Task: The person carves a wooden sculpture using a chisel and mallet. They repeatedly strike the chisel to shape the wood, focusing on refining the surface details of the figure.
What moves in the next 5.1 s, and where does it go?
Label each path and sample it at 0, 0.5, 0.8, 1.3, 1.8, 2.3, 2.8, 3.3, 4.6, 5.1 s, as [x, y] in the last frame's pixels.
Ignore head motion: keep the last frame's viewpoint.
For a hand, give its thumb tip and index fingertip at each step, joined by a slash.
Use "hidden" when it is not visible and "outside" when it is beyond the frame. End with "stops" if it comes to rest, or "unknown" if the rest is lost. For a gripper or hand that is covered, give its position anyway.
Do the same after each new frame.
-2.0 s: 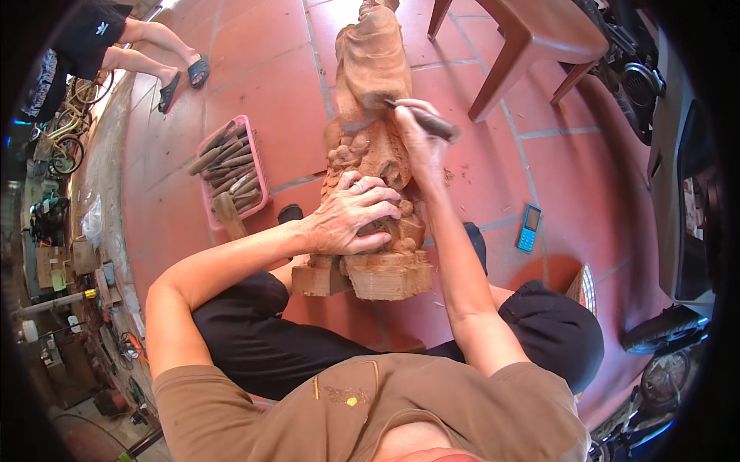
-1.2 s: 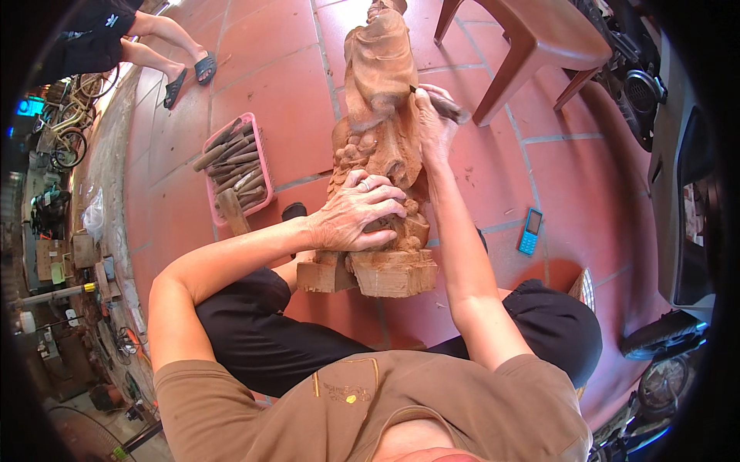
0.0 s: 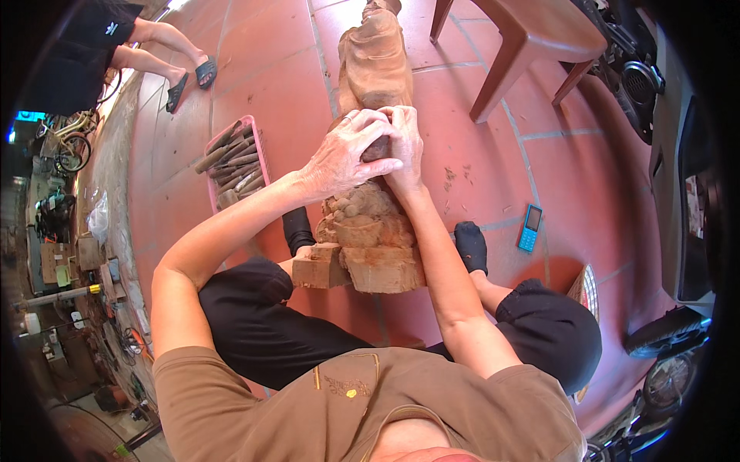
wooden-handled carving chisel: [376, 146] [371, 113] [353, 93] [355, 112] [347, 108] [340, 100] [319, 92] [312, 91] [329, 99] [334, 112]
left hand: [393, 163]/[395, 135] [384, 122]/[385, 109] [386, 103]/[382, 96] [376, 115]/[371, 100] [370, 110]/[364, 98] [365, 104]/[358, 94] [345, 95]/[342, 90] [342, 96]/[340, 94] [353, 101]/[351, 97] [358, 112]/[355, 101]
right hand: [380, 128]/[386, 112] [399, 126]/[391, 111] [409, 127]/[402, 110] [409, 129]/[403, 112] [409, 127]/[402, 112] [408, 126]/[401, 112] stops

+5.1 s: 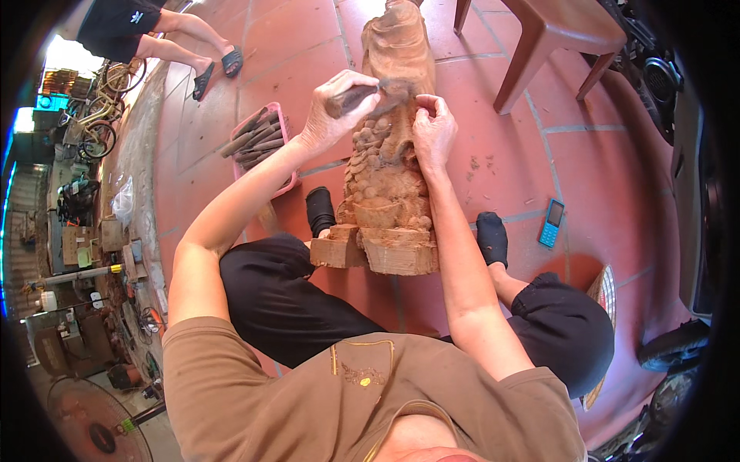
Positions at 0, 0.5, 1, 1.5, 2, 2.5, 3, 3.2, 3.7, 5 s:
wooden-handled carving chisel: [353, 97] [339, 101] [340, 105] [335, 73] [354, 88] [336, 78] [335, 78] [350, 91] [334, 72] [357, 86]
left hand: [376, 98]/[373, 87] [367, 102]/[364, 97] [364, 102]/[362, 97] [360, 68]/[357, 70] [373, 83]/[371, 82] [361, 71]/[359, 73] [357, 74]/[356, 77] [372, 84]/[369, 86] [359, 68]/[357, 70] [378, 89]/[374, 91]

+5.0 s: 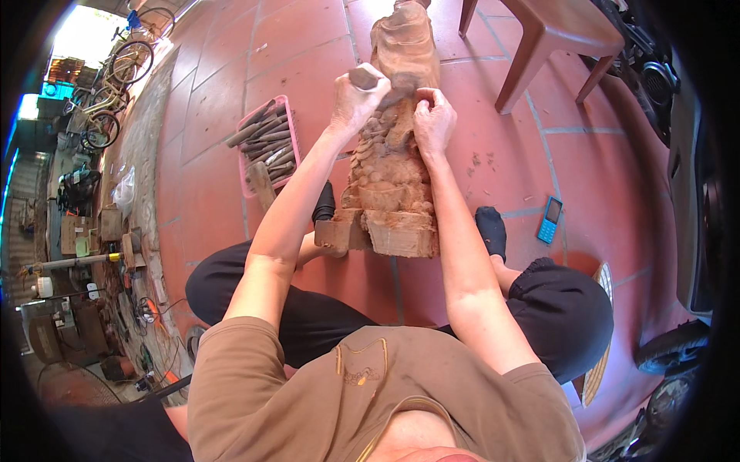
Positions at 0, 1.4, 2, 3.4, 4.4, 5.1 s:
wooden-handled carving chisel: [365, 79] [370, 74] [372, 89] [331, 89] [330, 93] [322, 96]
left hand: [385, 82]/[382, 84] [385, 67]/[380, 71] [388, 77]/[383, 79] [350, 75]/[350, 80] [352, 79]/[352, 81] [345, 82]/[345, 86]
right hand: [426, 101]/[423, 93] [423, 100]/[419, 92] [419, 99]/[417, 93] [384, 96]/[407, 70] [400, 95]/[408, 82] [406, 102]/[397, 99]

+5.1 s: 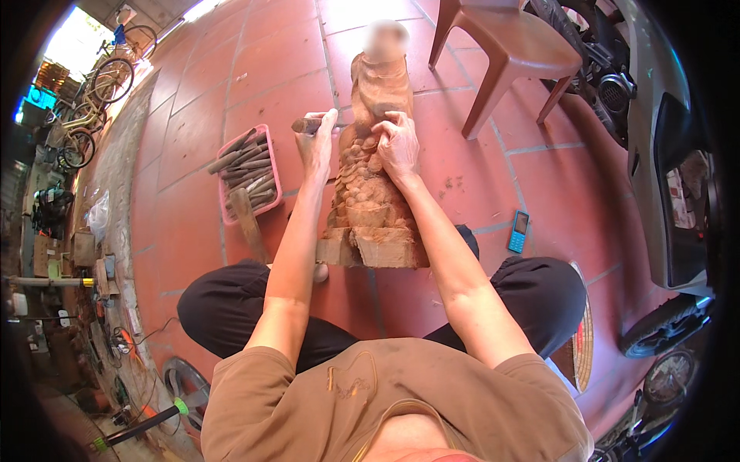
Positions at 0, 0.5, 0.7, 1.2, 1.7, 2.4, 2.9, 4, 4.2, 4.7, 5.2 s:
wooden-handled carving chisel: [311, 125] [350, 135] [348, 142] [345, 143] [331, 137] [337, 132] [336, 123] [343, 136] [345, 130] [351, 134] [359, 140]
left hand: [333, 112]/[332, 116] [369, 127]/[365, 120] [365, 142]/[361, 136] [363, 139]/[361, 135] [353, 137]/[352, 134] [355, 125]/[351, 121] [356, 117]/[352, 115] [362, 130]/[359, 128] [364, 125]/[361, 121] [367, 131]/[364, 125] [375, 134]/[373, 126]
right hand: [385, 132]/[378, 129] [411, 144]/[408, 139] stops

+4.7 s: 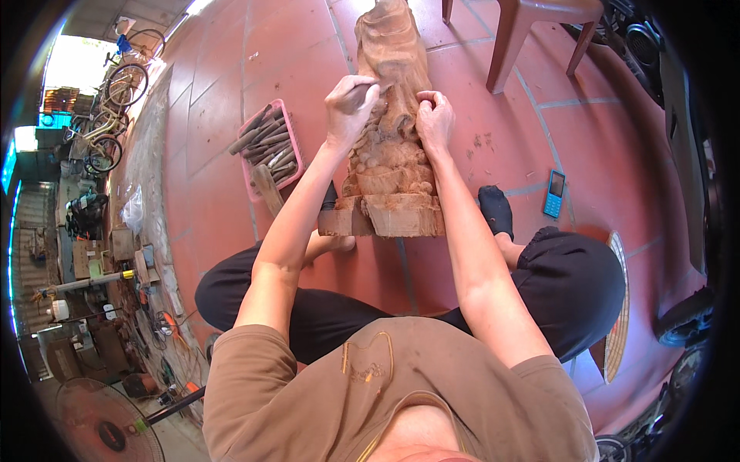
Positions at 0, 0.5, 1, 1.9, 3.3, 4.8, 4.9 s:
wooden-handled carving chisel: [357, 96] [366, 102] [363, 99] [357, 102] [353, 106] [367, 115] [361, 116]
left hand: [374, 91]/[370, 86] [382, 93]/[378, 86] [381, 93]/[376, 85] [377, 94]/[375, 87] [373, 102]/[372, 94] [377, 110]/[378, 102] [373, 111]/[374, 102]

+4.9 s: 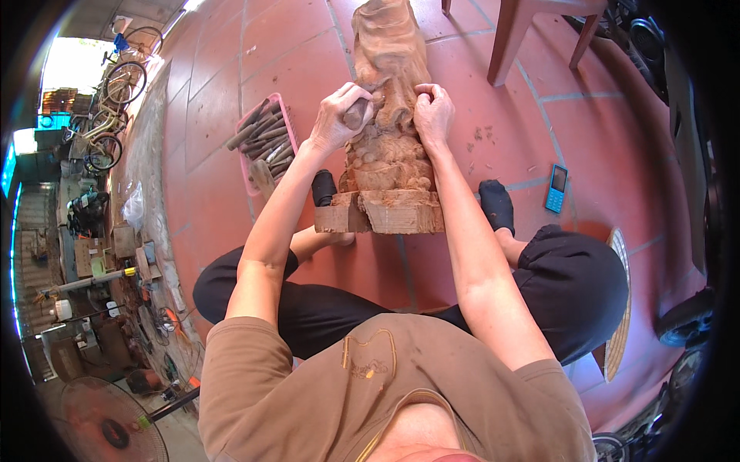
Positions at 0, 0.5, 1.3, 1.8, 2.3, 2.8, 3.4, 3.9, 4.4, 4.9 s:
wooden-handled carving chisel: [358, 110] [361, 107] [354, 100] [335, 93] [298, 116] [305, 142] [299, 144] stops
left hand: [370, 104]/[371, 96] [371, 100]/[371, 91] [370, 91]/[368, 84] [357, 85]/[355, 84] [322, 99]/[321, 98] [310, 120]/[314, 118] stops
right hand: [426, 95]/[420, 90] [427, 95]/[421, 90] [426, 94]/[420, 90] [427, 95]/[421, 89] [425, 89]/[423, 87] [364, 84]/[371, 64] [395, 75]/[382, 62] [384, 78]/[415, 77] [385, 83]/[415, 72] [410, 76]/[416, 72]

